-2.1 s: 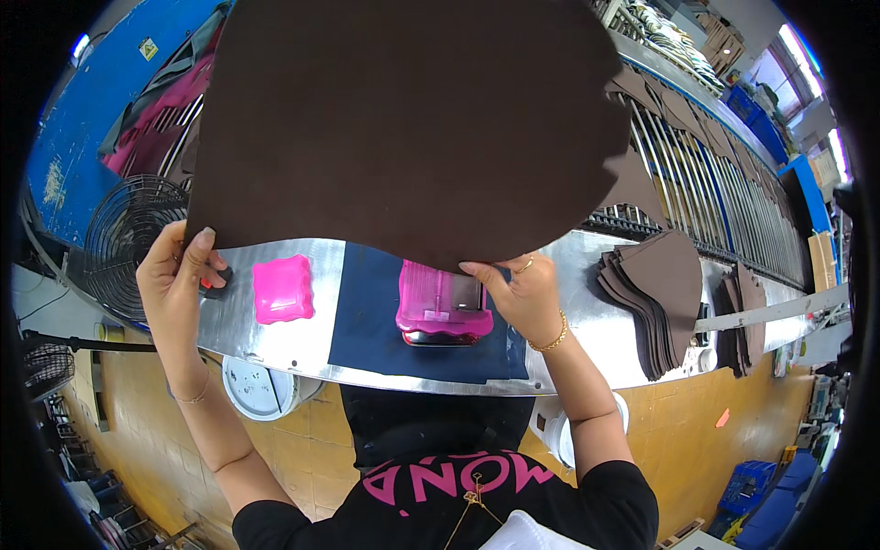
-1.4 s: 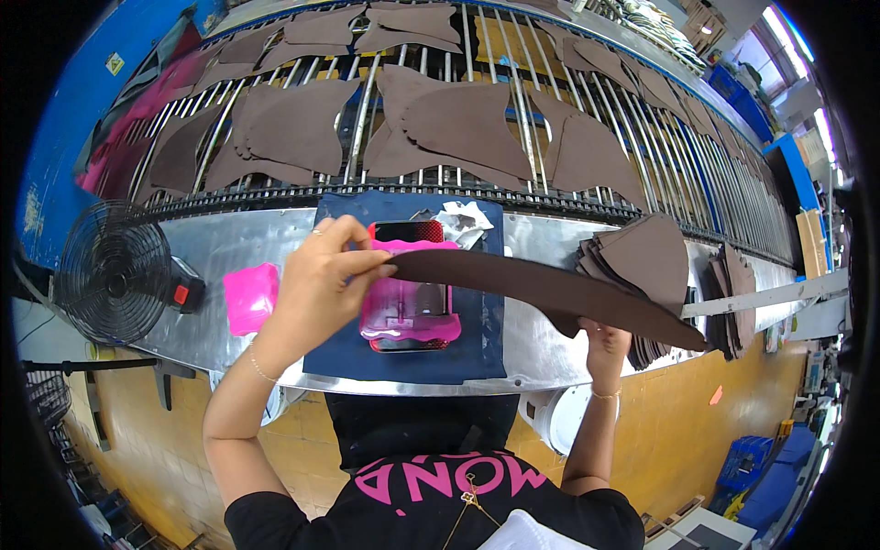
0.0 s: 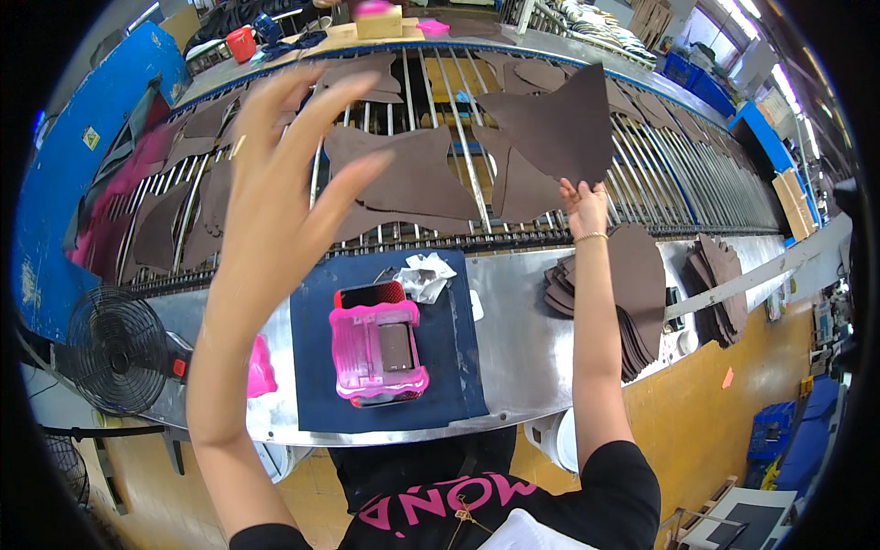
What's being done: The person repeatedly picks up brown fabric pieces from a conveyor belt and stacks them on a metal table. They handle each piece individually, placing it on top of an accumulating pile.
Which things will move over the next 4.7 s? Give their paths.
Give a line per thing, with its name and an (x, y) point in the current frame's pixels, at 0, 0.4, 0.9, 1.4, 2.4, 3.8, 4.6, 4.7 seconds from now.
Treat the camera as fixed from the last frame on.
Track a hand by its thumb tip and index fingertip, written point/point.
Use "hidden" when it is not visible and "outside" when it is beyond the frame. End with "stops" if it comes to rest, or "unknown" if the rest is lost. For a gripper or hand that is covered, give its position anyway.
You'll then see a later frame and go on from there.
brown scalloped fabric piece: (561, 126) (537, 148) (477, 147) stops
brown scalloped fabric piece: (637, 275) (637, 275) (621, 268) (629, 274) (280, 215) (609, 215) (540, 153) (555, 155)
left hand: (362, 162)/(359, 84) (221, 349)/(200, 323) (218, 325)/(216, 304) (234, 337)/(244, 334) (156, 332)/(156, 316) (538, 115)/(552, 108) (312, 207)/(277, 147) (233, 250)/(158, 217)
right hand: (580, 181)/(590, 174) (565, 170)/(566, 173) (650, 302)/(665, 302) (657, 325)/(670, 323) (390, 329)/(396, 307) (655, 269)/(699, 255) (536, 191)/(544, 184) (538, 187)/(546, 183)

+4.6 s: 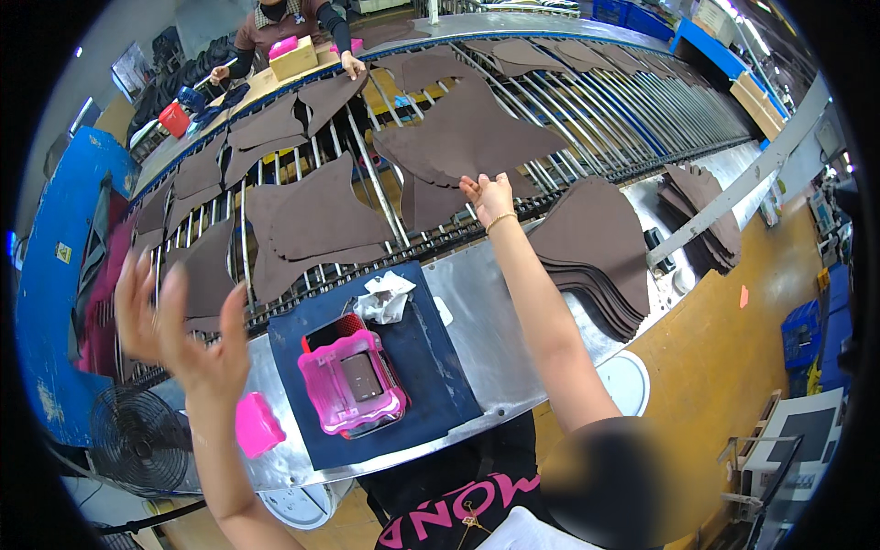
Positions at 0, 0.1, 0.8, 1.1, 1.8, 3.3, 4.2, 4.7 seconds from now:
brown scalloped fabric piece: (470, 137) (489, 134) (446, 164) stops
brown scalloped fabric piece: (595, 234) (595, 234) (596, 229) (595, 227) (595, 234) (591, 232) (318, 238) (233, 293)
left hand: (230, 281)/(172, 253) (190, 332)/(123, 326) (220, 378)/(177, 365) (232, 385)/(193, 370) (267, 383)/(230, 362) (271, 388)/(242, 366) (231, 389)/(226, 365) (168, 429)/(168, 422)
right hand: (481, 175)/(489, 166) (485, 170)/(492, 164) (631, 259)/(648, 256) (634, 271)/(657, 261) (650, 273)/(657, 263) (629, 276)/(649, 269) (469, 283)/(468, 259) (342, 366)/(337, 350)

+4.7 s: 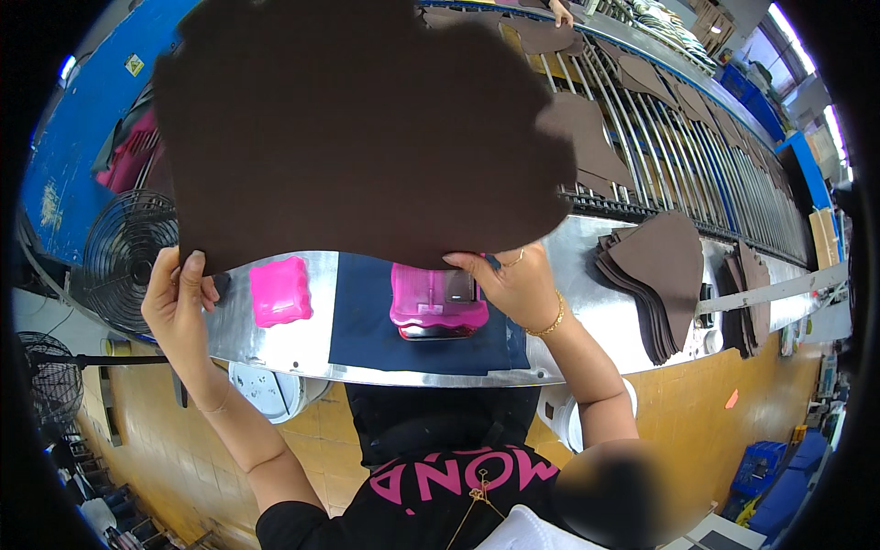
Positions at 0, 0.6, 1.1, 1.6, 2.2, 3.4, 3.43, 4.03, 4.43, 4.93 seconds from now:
brown scalloped fabric piece: (357, 137) (504, 283) (670, 200) (666, 147) (604, 124) stops
brown scalloped fabric piece: (664, 256) (664, 256) (664, 256) (664, 256) (664, 256) (637, 160) (611, 152) (380, 127) (470, 258) (669, 225)
left hand: (194, 255)/(198, 248) (383, 257)/(385, 246) (515, 209)/(524, 165) (294, 253)/(282, 213) (297, 247)/(287, 213) (421, 221)/(422, 196) (407, 220)/(409, 201) (202, 241)/(207, 230) (328, 258)/(325, 249) (511, 264)/(515, 248)
right hand: (452, 258)/(458, 239) (570, 312)/(569, 298) (679, 291)/(681, 272) (654, 178)/(661, 169) (705, 241)/(707, 246) (702, 284)/(707, 254) (687, 278)/(692, 246) (457, 264)/(470, 254) (544, 294)/(542, 287) (691, 292)/(692, 288)

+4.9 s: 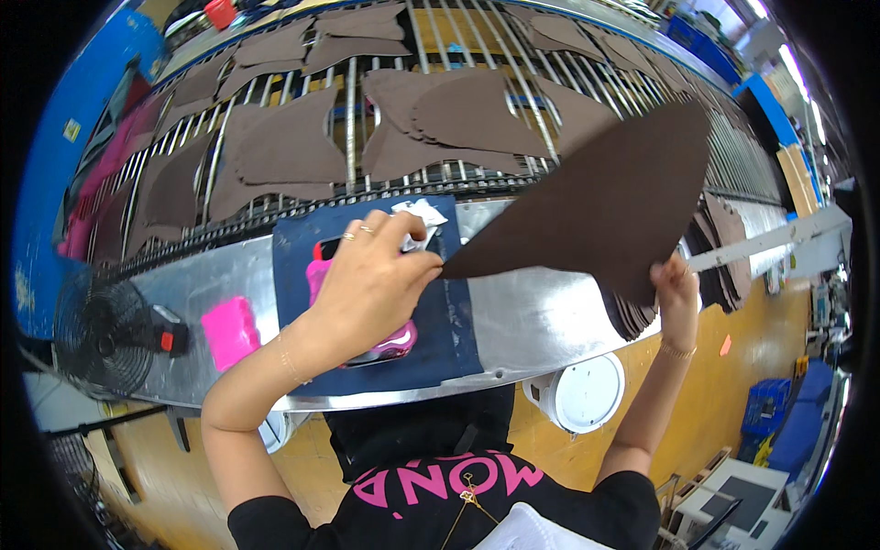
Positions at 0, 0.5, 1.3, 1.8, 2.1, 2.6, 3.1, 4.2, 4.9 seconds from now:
brown scalloped fabric piece: (612, 199) (625, 112) (584, 140) (574, 132) stops
brown scalloped fabric piece: (621, 221) (621, 221) (621, 221) (627, 219) (635, 222) (639, 226) (665, 144) (625, 205) (622, 200)
left hand: (427, 277)/(428, 260) (271, 262)/(261, 233) (231, 297)/(223, 279) (240, 285)/(242, 266) (230, 307)/(231, 293) (238, 302)/(242, 290) unknown
right hand: (654, 265)/(654, 261) (679, 153)/(679, 147) (639, 156)/(644, 148) (645, 254)/(665, 258) (652, 266)/(675, 264) (660, 282)/(669, 274) (690, 239)/(693, 224) (647, 256)/(650, 247) (646, 253)/(649, 245)

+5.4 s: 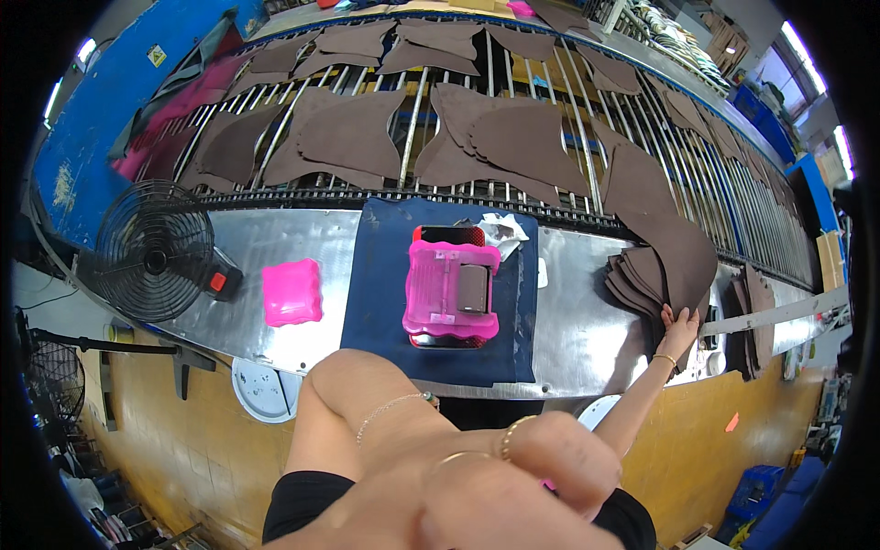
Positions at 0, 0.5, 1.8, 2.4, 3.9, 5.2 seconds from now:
brown scalloped fabric piece: (679, 253) (677, 250) (679, 249) (681, 249) (446, 119) (670, 275)
left hand: outside outside outside outside (269, 196)/(267, 193) (495, 283)/(495, 272)
right hand: (686, 307)/(689, 299) (686, 305)/(690, 299) (686, 306)/(691, 299) (686, 306)/(693, 297) (511, 263)/(521, 248) (672, 344)/(673, 341)

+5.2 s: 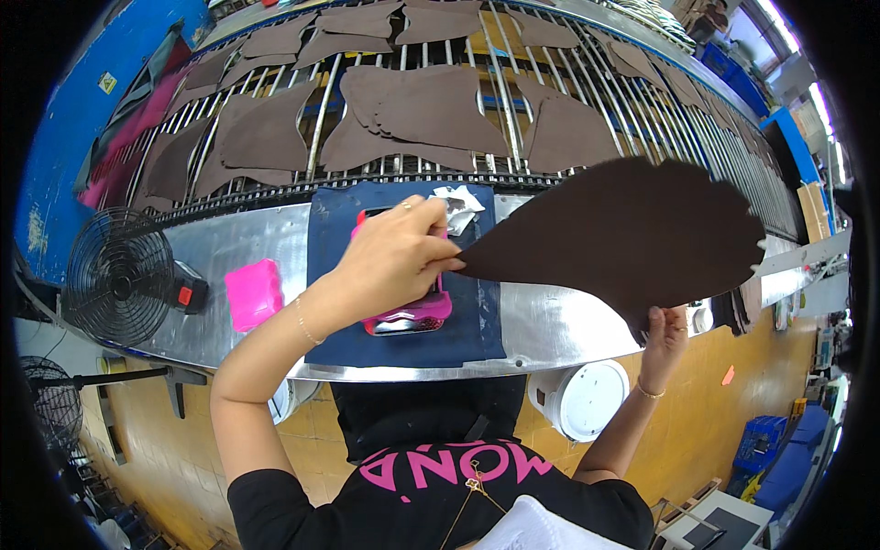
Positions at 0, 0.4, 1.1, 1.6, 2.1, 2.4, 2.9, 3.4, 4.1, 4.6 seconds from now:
brown scalloped fabric piece: (633, 234) (677, 171) (586, 102) (556, 115) stops
pink plastic roller box: (410, 300) (410, 300) (410, 300) (410, 300) (410, 300) (401, 273) (406, 274) (405, 276) (420, 273) (407, 272)
left hand: (447, 259)/(445, 248) (616, 49)/(608, 43) (365, 165)/(355, 100) (336, 248)/(353, 231) (321, 237)/(369, 228) (328, 244)/(364, 232) (314, 243)/(368, 232) (318, 239)/(389, 224) (300, 270)/(344, 238) (331, 304)/(362, 261)
right hand: (651, 307)/(652, 304) (700, 258)/(700, 265) (580, 143)/(601, 137) (580, 135)/(572, 137) (691, 267)/(689, 267) (593, 291)/(600, 276) (443, 324)/(462, 291) stops

